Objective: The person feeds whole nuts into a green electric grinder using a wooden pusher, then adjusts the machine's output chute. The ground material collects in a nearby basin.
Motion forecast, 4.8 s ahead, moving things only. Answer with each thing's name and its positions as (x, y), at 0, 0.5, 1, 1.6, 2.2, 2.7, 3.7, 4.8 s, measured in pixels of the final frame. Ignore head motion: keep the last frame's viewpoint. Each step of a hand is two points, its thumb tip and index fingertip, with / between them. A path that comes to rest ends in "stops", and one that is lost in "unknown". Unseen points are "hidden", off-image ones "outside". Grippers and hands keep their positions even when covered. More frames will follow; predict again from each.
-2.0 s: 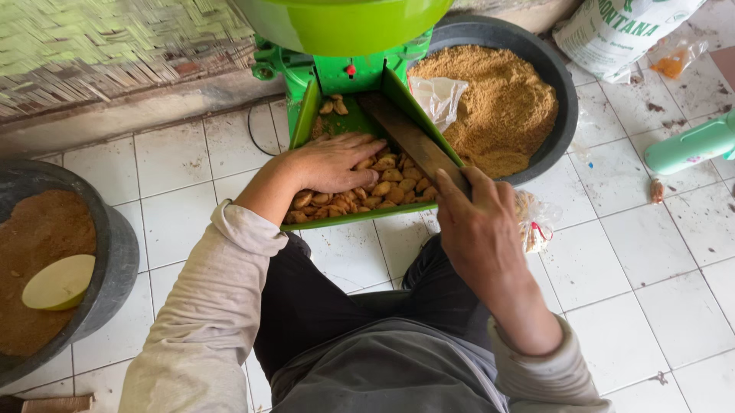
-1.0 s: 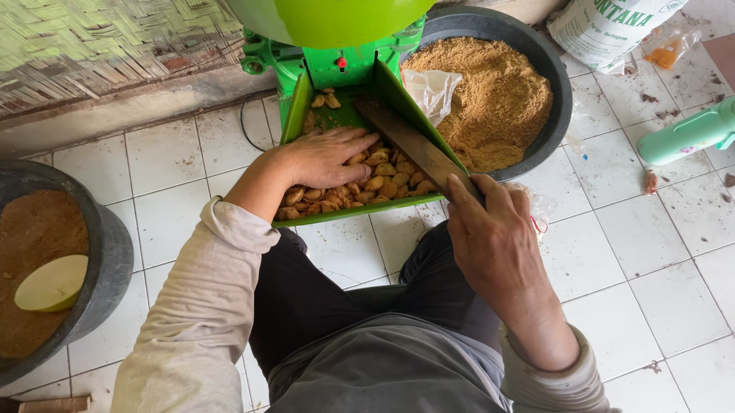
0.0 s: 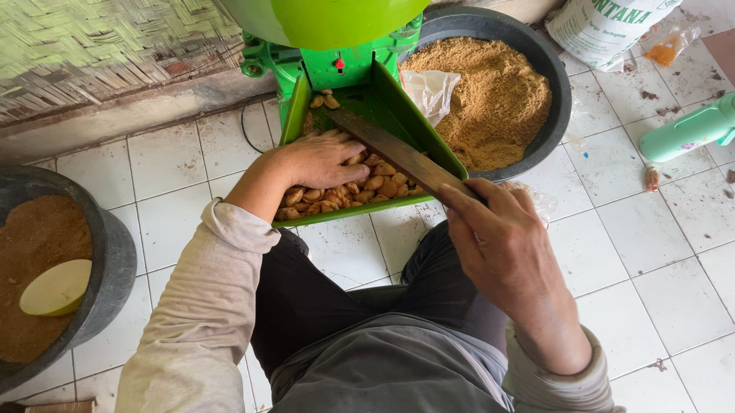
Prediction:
flat dark wooden pusher stick: (408, 161) (399, 156) (408, 150) (428, 158) (411, 144) (395, 135) (397, 134) (378, 143)
right hand: (451, 215)/(446, 188) (429, 214)/(424, 183) (430, 200)/(430, 173) (459, 215)/(457, 184) (430, 195)/(430, 164) (402, 173)/(401, 142) (403, 170)/(403, 141) (393, 192)/(386, 161)

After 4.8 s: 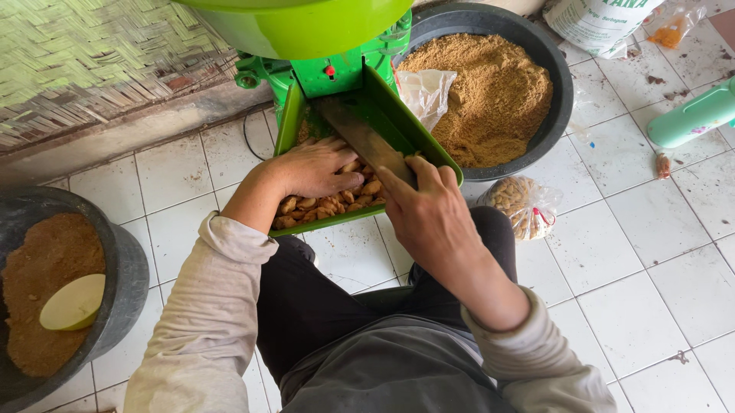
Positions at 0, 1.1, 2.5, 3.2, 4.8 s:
flat dark wooden pusher stick: (373, 147) (404, 163) (413, 166) (457, 158) (482, 200)
right hand: (390, 195)/(382, 165) (426, 220)/(417, 185) (426, 220)/(423, 178) (538, 225)/(536, 198) (498, 196)/(483, 190)

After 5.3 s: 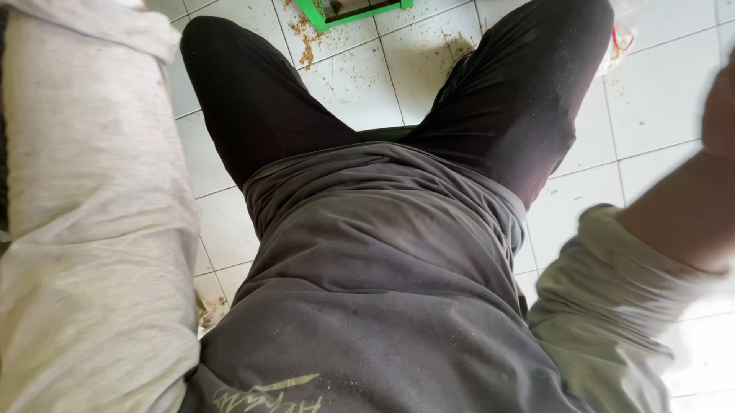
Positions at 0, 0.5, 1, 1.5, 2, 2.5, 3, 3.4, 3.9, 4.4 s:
right hand: outside/(702, 33) outside outside outside outside outside outside outside outside outside

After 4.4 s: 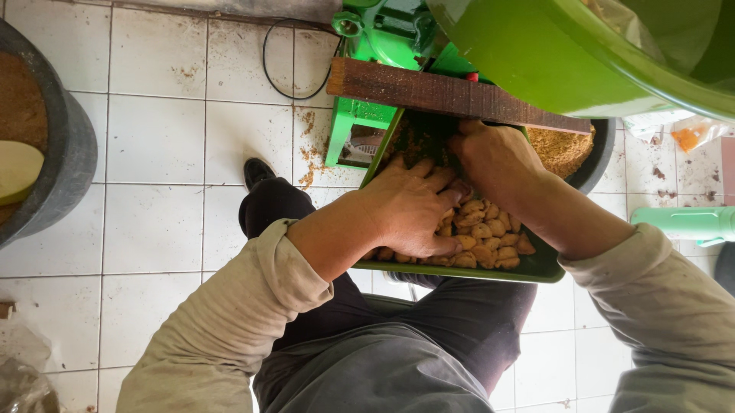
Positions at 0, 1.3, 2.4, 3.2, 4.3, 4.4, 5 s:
left hand: (456, 249)/(460, 186) (355, 202)/(382, 143) (311, 155)/(343, 103) (315, 155)/(349, 106) (308, 150)/(342, 103) stops
right hand: (468, 158)/(458, 147) (555, 307)/(548, 307) (542, 355)/(544, 355) (545, 352)/(543, 347) (548, 357)/(543, 353) (550, 359)/(543, 355) (560, 370)/(551, 355)

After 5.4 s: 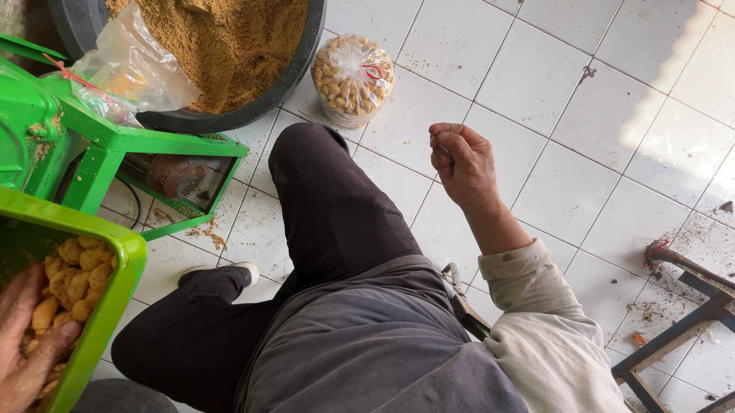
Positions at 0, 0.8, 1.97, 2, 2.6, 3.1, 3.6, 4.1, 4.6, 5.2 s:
pile of golden-brown nuts: (63, 301) (63, 301) (63, 301) (63, 301) (63, 301) (72, 286) (80, 290) (65, 312) (60, 306) (115, 273)
left hand: (79, 312)/(43, 260) (78, 314)/(43, 261) (123, 303)/(80, 254) (127, 300)/(85, 251) (178, 252)/(139, 209) (190, 215)/(148, 186) (198, 189)/(158, 166) (196, 206)/(157, 175) (168, 217)/(155, 195) (170, 207)/(168, 180)
right hand: (441, 134)/(436, 133) (444, 140)/(435, 143) (457, 135)/(447, 128) (453, 128)/(444, 122) outside outside outside (107, 257)/(78, 233) (144, 223)/(130, 207) (172, 197)/(171, 189)

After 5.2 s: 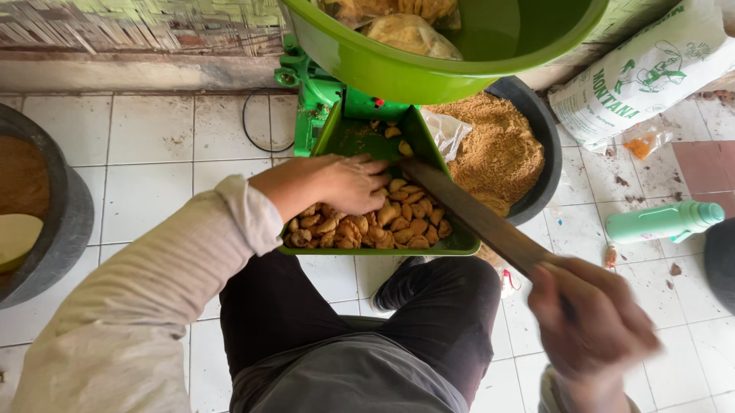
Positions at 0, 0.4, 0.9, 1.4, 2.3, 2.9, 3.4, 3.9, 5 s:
flat dark wooden pusher stick: (494, 233) (447, 203) (429, 188) (445, 196) (417, 199) (451, 198) (508, 262) (486, 241) (476, 222)
pile of golden-brown nuts: (370, 216) (377, 215) (378, 217) (373, 213) (365, 209) (364, 212) (352, 212) (364, 218) (362, 213)
left hand: (375, 206)/(380, 190) (378, 215)/(382, 187) (379, 220)/(380, 190) (380, 223)/(382, 194) (373, 224)/(374, 191) (369, 222)/(369, 189) (371, 172)/(370, 164) (358, 200)/(376, 171) (365, 214)/(379, 185)
right hand: (535, 271)/(544, 271) (472, 241)/(489, 239) (455, 239)/(470, 228) (485, 253)/(500, 248) (447, 249)/(460, 245) (470, 250)/(489, 244) (549, 330)/(568, 322) (506, 294)/(527, 288) (501, 267)/(513, 257)

